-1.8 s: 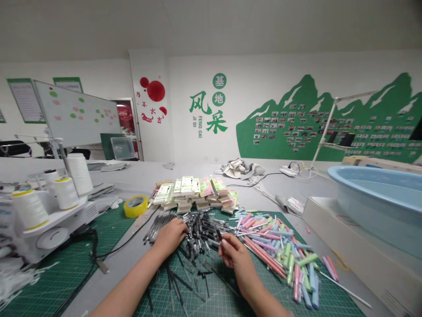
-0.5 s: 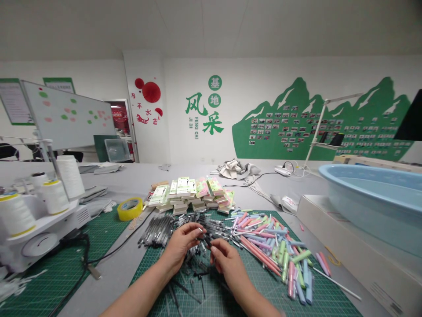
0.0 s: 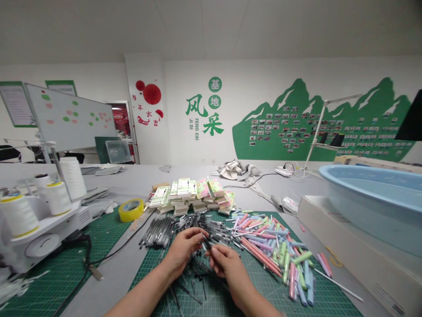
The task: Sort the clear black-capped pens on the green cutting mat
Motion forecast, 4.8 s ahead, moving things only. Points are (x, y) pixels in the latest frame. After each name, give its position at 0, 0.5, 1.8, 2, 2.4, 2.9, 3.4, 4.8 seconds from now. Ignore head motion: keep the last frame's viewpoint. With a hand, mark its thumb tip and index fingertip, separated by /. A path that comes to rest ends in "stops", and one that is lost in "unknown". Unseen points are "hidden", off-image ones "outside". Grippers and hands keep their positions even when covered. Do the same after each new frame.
clear black-capped pen: (208, 250) (207, 247) (207, 248) (206, 248) (207, 247) (203, 243) (164, 220) hidden
left hand: (204, 235)/(206, 234) (203, 236)/(207, 234) (203, 238)/(204, 236) (202, 236)/(206, 233) (203, 237)/(207, 234) (200, 235)/(203, 230) (169, 215)/(170, 211) (170, 228)/(169, 230)
right hand: (211, 248)/(210, 256) (211, 248)/(206, 258) (209, 248)/(206, 259) (210, 248)/(206, 260) (210, 247)/(207, 258) (206, 253)/(204, 258) (211, 251)/(209, 249) (224, 250)/(217, 244)

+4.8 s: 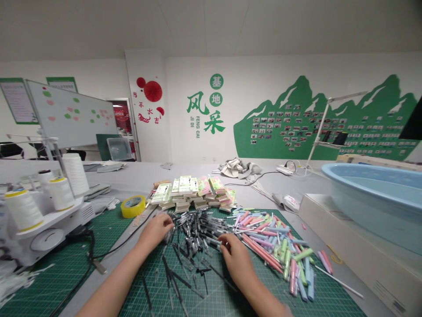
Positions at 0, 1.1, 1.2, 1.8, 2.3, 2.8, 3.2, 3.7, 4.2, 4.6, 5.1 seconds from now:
clear black-capped pen: hidden (224, 243) (220, 246) (215, 252) (214, 253) (209, 251) (208, 255) (215, 238) stops
thin pen refill: hidden (177, 234) (178, 224) (181, 216) (182, 215) (195, 228) (197, 232) hidden hidden hidden hidden
left hand: (172, 224)/(171, 226) (181, 222)/(180, 230) (183, 220)/(182, 225) (183, 217)/(182, 216) (185, 218)/(185, 218) (195, 228)/(197, 227) (188, 220)/(191, 216) (171, 227)/(173, 228) (174, 226)/(175, 229) (174, 227)/(176, 229) (187, 233)/(189, 234)
right hand: (225, 247)/(218, 241) (227, 244)/(224, 244) (222, 246)/(220, 246) (217, 251)/(214, 249) (216, 251)/(213, 251) (211, 252)/(207, 248) (209, 254)/(205, 252) (215, 247)/(212, 248) stops

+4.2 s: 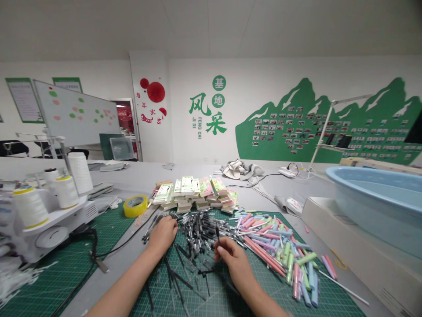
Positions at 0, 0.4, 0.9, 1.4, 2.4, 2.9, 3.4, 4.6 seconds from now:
clear black-capped pen: (218, 239) (218, 239) (217, 239) (217, 240) (215, 252) (215, 250) (214, 247) (210, 247)
left hand: (176, 227)/(177, 230) (176, 227)/(178, 229) (190, 234)/(191, 235) (194, 245)/(197, 247) (200, 223)/(201, 221) (203, 228)/(205, 227) (204, 230)/(207, 229) (205, 232)/(206, 232)
right hand: (219, 249)/(216, 249) (219, 249)/(216, 249) (218, 250)/(216, 249) (219, 250)/(216, 249) (218, 256)/(213, 255) (218, 252)/(214, 250) (215, 246)/(216, 249) (217, 244)/(212, 260)

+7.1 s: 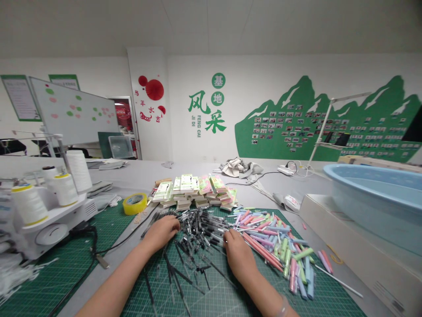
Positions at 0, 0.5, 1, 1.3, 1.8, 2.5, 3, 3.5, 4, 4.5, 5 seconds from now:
clear black-capped pen: hidden hidden hidden hidden (223, 240) (224, 246) (219, 241) (219, 241) (215, 245) stops
thin pen refill: hidden hidden hidden hidden (185, 237) (199, 232) (188, 214) (192, 216) (199, 226) hidden hidden
left hand: (175, 232)/(179, 233) (178, 232)/(181, 233) (179, 244)/(181, 244) (181, 250)/(185, 250) (186, 238)/(190, 239) (203, 227)/(205, 229) (185, 212)/(189, 214) (188, 214)/(192, 216) (195, 220)/(199, 223) (185, 228)/(188, 229) (188, 230)/(189, 230)
right hand: (229, 242)/(225, 243) (229, 241)/(226, 243) (229, 243)/(221, 238) (228, 243)/(221, 239) (222, 247)/(218, 246) (212, 248)/(212, 253) (223, 245)/(219, 249) (224, 246)/(220, 248) (221, 252)/(216, 249) (217, 251)/(215, 250) (217, 251)/(215, 249)

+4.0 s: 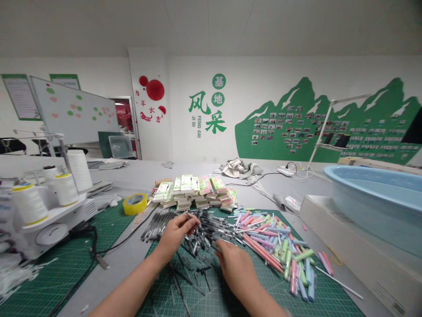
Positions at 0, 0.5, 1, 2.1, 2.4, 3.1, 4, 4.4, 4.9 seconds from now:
clear black-capped pen: (215, 246) (216, 245) (216, 245) (216, 245) (216, 245) (212, 250) (208, 244) (206, 241) (166, 217)
left hand: (196, 220)/(200, 223) (186, 228)/(188, 230) (188, 231)/(189, 230) (198, 222)/(199, 220) (200, 226)/(199, 225) (199, 229)/(199, 227) (205, 235)/(207, 231) (204, 229)/(206, 224) (173, 211)/(172, 211)
right hand: (222, 252)/(216, 250) (217, 252)/(215, 250) (218, 252)/(215, 250) (220, 252)/(217, 249) (221, 252)/(217, 249) (213, 244)/(211, 254) (214, 244)/(213, 255) (210, 247)/(209, 254) (215, 243)/(213, 245)

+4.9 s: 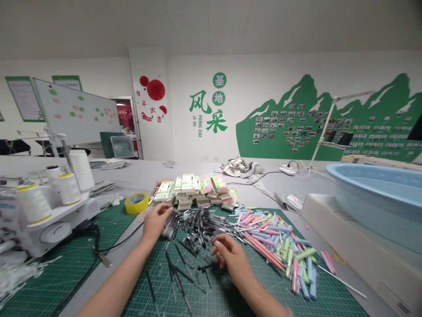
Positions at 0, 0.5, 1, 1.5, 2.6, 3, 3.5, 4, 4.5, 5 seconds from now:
clear black-capped pen: (167, 216) (155, 222) hidden hidden hidden hidden hidden hidden hidden hidden
clear black-capped pen: hidden hidden hidden hidden (216, 248) (223, 239) (216, 241) stops
thin pen refill: hidden hidden hidden hidden (189, 240) (194, 223) (191, 215) (192, 215) (205, 221) hidden
left hand: (174, 210)/(173, 210) (159, 218)/(158, 219) (171, 217)/(172, 217) (179, 241)/(183, 244) (185, 241)/(190, 243) (198, 222)/(199, 216) (188, 213)/(190, 214) (188, 213)/(190, 215) (198, 222)/(203, 218) (191, 233)/(193, 234)
right hand: (215, 241)/(214, 244) (230, 247)/(223, 244) (233, 245)/(228, 245) (232, 244)/(228, 243) (213, 254)/(211, 255) (213, 249)/(212, 248) (217, 243)/(212, 238) (215, 244)/(210, 241) (214, 242)/(207, 240) (216, 239)/(210, 238)

